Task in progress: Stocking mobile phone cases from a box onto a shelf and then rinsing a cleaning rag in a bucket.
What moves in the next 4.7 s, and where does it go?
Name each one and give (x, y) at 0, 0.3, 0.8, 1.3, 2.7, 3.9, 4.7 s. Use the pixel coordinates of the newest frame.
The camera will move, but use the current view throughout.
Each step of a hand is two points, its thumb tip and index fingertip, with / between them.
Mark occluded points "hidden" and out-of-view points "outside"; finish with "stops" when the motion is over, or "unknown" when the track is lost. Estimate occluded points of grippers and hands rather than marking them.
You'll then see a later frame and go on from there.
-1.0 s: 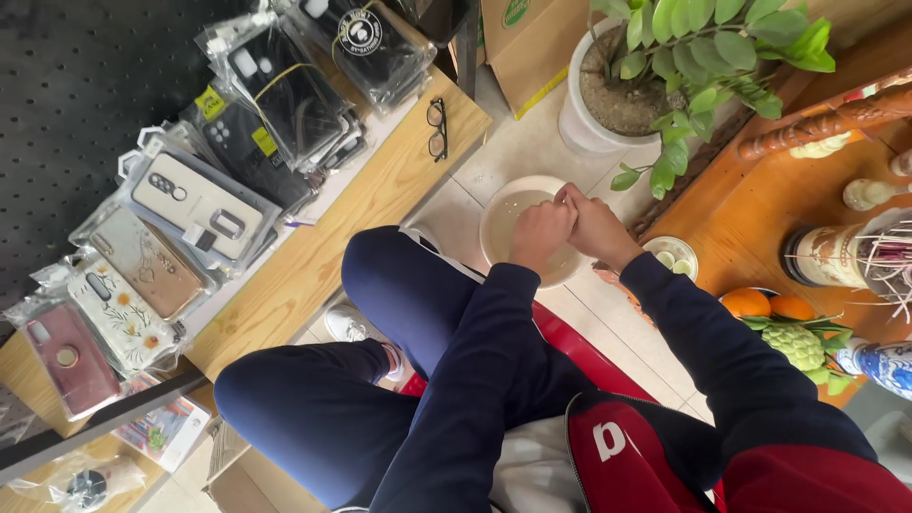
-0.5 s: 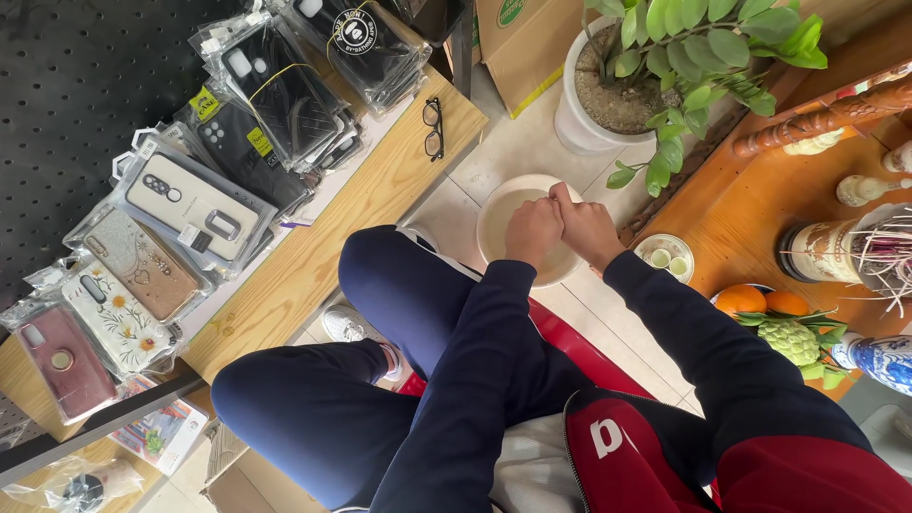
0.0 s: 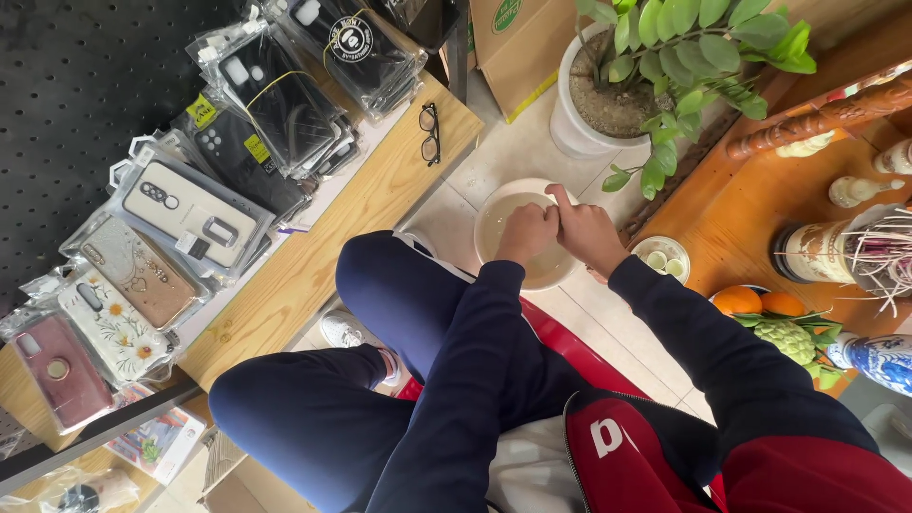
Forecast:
small gray cleaning rag: (551, 212) (566, 224) (597, 249) (561, 204) (551, 210) (554, 225) (556, 211)
left hand: (551, 209)/(545, 236) (555, 205)/(543, 229) (580, 216)/(570, 217) (564, 201)/(551, 223) (545, 204)/(538, 224) (548, 216)/(536, 228) (555, 205)/(544, 220)
right hand: (565, 221)/(553, 193) (559, 245)/(549, 209) (569, 255)/(583, 262) (557, 224)/(555, 211) (551, 208)/(550, 197) (540, 249)/(538, 220) (547, 227)/(547, 219)

